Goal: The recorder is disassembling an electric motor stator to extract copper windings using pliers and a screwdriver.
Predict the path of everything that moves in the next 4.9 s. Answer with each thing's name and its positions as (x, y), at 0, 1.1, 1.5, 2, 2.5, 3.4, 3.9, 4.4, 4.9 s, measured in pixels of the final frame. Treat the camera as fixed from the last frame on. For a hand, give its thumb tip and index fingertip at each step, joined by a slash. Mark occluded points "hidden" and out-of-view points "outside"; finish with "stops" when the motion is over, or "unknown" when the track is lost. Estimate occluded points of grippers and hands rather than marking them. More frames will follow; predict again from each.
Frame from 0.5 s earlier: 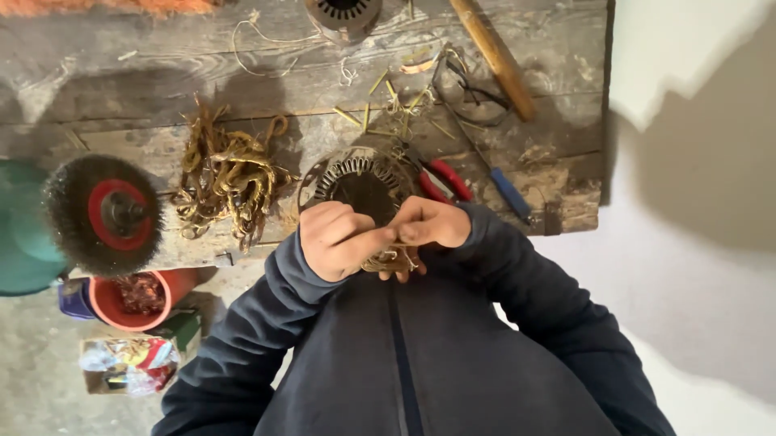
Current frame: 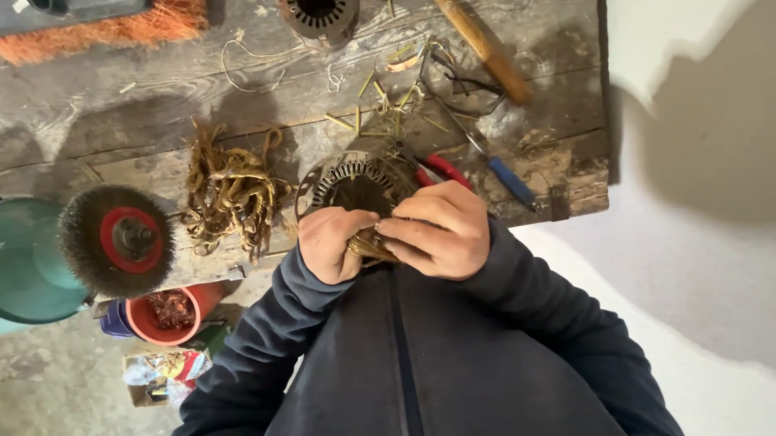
bundle of copper windings: (371, 245) (366, 239) (383, 253) (391, 261) (376, 239) (382, 248) (364, 238) (370, 261) (373, 248)
left hand: (367, 230)/(371, 216) (344, 245)/(354, 233) (365, 255)/(371, 245) (375, 260)/(385, 246) (363, 242)/(367, 222) (356, 246)/(374, 223) (361, 245)/(356, 241) (377, 271)/(346, 244) (386, 263)/(360, 255)
right hand: (387, 238)/(385, 225) (444, 198)/(417, 179) (393, 213)/(356, 261) (401, 242)/(382, 296) (382, 242)/(394, 241) (397, 257)/(379, 279) (373, 257)/(391, 240) (384, 258)/(396, 273) (386, 260)/(395, 245)

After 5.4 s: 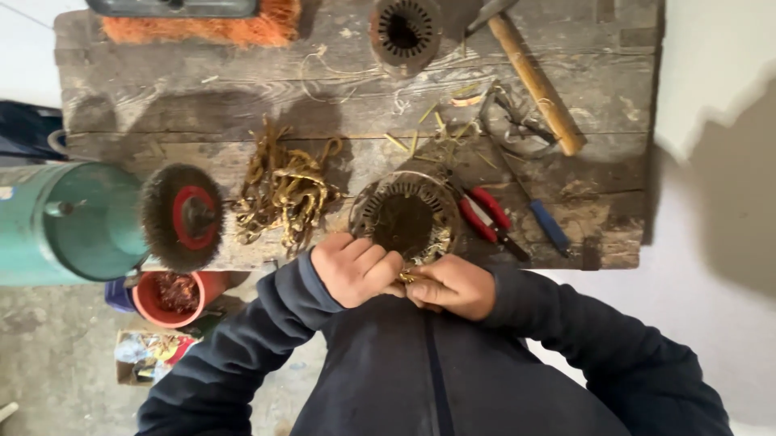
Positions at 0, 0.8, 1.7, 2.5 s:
bundle of copper windings: (405, 277) (279, 195) hidden hidden
blue-handled screwdriver: (533, 203) (530, 202) (530, 227) (488, 209)
left hand: (402, 283)/(391, 257) (296, 198)/(279, 181) (411, 224)/(418, 209) (405, 223)/(409, 209)
right hand: (411, 288)/(425, 309) (522, 215)/(543, 199) (573, 232)/(545, 215) (528, 210)/(515, 192)

